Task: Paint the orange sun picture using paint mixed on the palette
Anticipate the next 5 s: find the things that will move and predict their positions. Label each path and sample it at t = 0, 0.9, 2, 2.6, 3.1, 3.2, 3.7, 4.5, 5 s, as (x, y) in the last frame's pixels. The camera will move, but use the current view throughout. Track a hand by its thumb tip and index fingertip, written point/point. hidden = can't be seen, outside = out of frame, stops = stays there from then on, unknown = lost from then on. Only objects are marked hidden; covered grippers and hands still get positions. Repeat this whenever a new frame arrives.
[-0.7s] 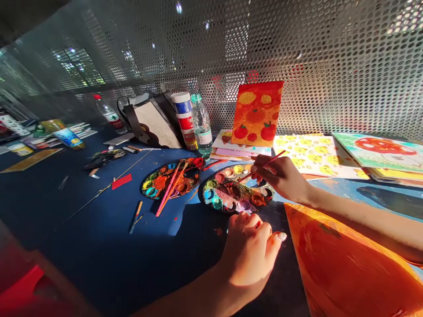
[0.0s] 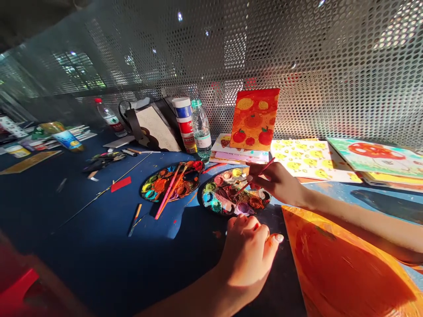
thin red paintbrush: (256, 175) (259, 170) (262, 164) (262, 165) (262, 168) (262, 167) (260, 170) (257, 197) (262, 196)
right hand: (243, 176)/(254, 187) (246, 173)/(256, 185) (251, 161)/(260, 172) (254, 161)/(262, 171) (255, 163)/(262, 172) (254, 163)/(261, 173) (248, 173)/(255, 186) (248, 200)/(253, 212) (250, 196)/(259, 208)

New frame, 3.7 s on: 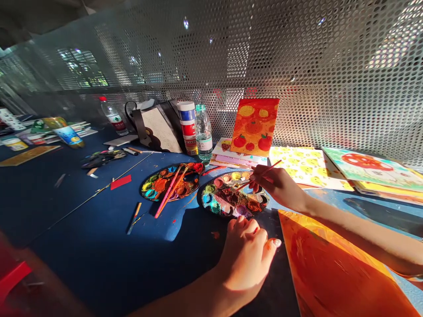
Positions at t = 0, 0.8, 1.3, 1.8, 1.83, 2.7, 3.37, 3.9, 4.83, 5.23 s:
thin red paintbrush: (260, 174) (257, 199) (261, 199) (264, 209) (262, 208) (258, 195) (263, 178) (269, 180) (259, 178) (255, 177)
left hand: (274, 241)/(263, 247) (275, 241)/(265, 247) (276, 239)/(265, 246) (275, 240)/(266, 246) (275, 239)/(266, 247) (265, 234)/(262, 244) stops
right hand: (249, 176)/(255, 189) (248, 202)/(253, 214) (250, 199)/(258, 210) (254, 207)/(250, 217) (254, 206)/(251, 216) (254, 195)/(258, 200) (269, 167)/(274, 173) (272, 172)/(275, 177) unknown

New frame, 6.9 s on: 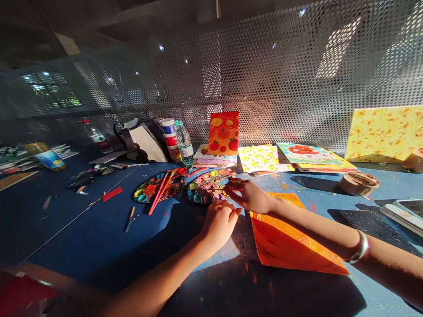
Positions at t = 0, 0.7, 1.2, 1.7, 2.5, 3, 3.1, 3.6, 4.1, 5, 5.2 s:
thin red paintbrush: (229, 188) (230, 186) (247, 172) (378, 203) (369, 213) (372, 215) (370, 217) (375, 215) (375, 214) (367, 218) (374, 216)
left hand: (235, 209)/(236, 216) (235, 209)/(235, 220) (235, 209)/(235, 219) (239, 204)/(235, 215) stops
right hand: (226, 193)/(225, 199) (231, 186)/(230, 192) (248, 168)/(248, 175) (368, 189)/(375, 198) (364, 199)/(374, 215) (365, 199)/(378, 215) (363, 201)/(378, 217) (369, 200)/(377, 212) (369, 199)/(377, 210) (361, 205)/(371, 220) (366, 203)/(373, 217)

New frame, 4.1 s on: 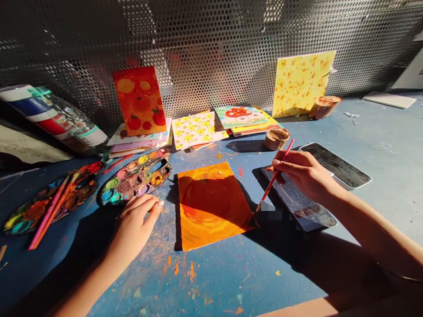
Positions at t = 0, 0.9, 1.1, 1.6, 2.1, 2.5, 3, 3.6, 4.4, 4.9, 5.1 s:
thin red paintbrush: (274, 177) (267, 184) (271, 181) (271, 181) (273, 181) (269, 185) (262, 191) (272, 178) (271, 181) (275, 174) (279, 174)
right hand: (270, 164)/(277, 172) (262, 174)/(270, 184) (265, 171)/(271, 181) (266, 169)/(271, 180) (266, 168)/(273, 178) (263, 174)/(270, 184) (256, 179)/(264, 190) (268, 166)/(273, 171) (265, 172)/(271, 183) (273, 165)/(278, 174) (277, 164)/(281, 174)

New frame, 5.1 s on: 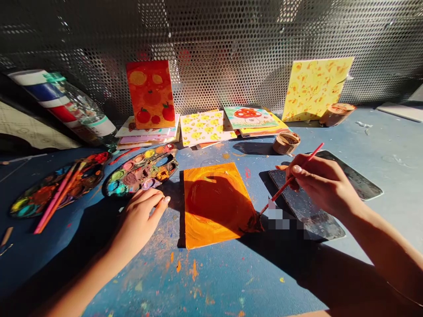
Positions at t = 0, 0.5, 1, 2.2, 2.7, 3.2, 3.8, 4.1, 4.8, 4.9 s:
thin red paintbrush: (291, 179) (299, 176) (306, 164) (244, 141) (240, 142) (241, 141) (250, 139) (247, 138) (253, 139) (252, 139)
left hand: (168, 197)/(165, 207) (168, 198)/(166, 207) (166, 198)/(166, 207) (174, 212)/(183, 196) stops
right hand: (289, 167)/(292, 178) (293, 170)/(295, 180) (305, 154)/(304, 164) (246, 131)/(251, 138) (242, 136)/(247, 139) (240, 135)/(245, 140) (247, 132)/(255, 137) (245, 130)/(251, 137) (251, 129)/(257, 135) (249, 131)/(255, 136)

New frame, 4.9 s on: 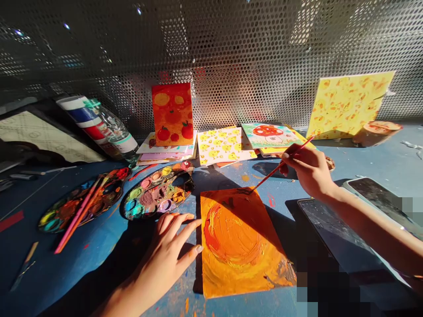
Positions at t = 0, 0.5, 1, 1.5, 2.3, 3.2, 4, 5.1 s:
thin red paintbrush: (282, 165) (286, 168) (284, 166) (286, 163) (284, 165) (289, 168) (288, 164) (220, 179)
left hand: (194, 242)/(202, 223) (194, 241)/(203, 223) (195, 241)/(203, 223) (194, 242)/(202, 223) (194, 242)/(202, 223) (194, 241)/(202, 223) (195, 242)/(203, 223) (195, 245)/(202, 241)
right hand: (279, 156)/(285, 161) (281, 157)/(288, 164) (281, 157)/(287, 163) (282, 157)/(287, 161) (278, 163)/(282, 164) (282, 162)/(290, 168) (280, 159)/(287, 163) (216, 173)/(231, 170)

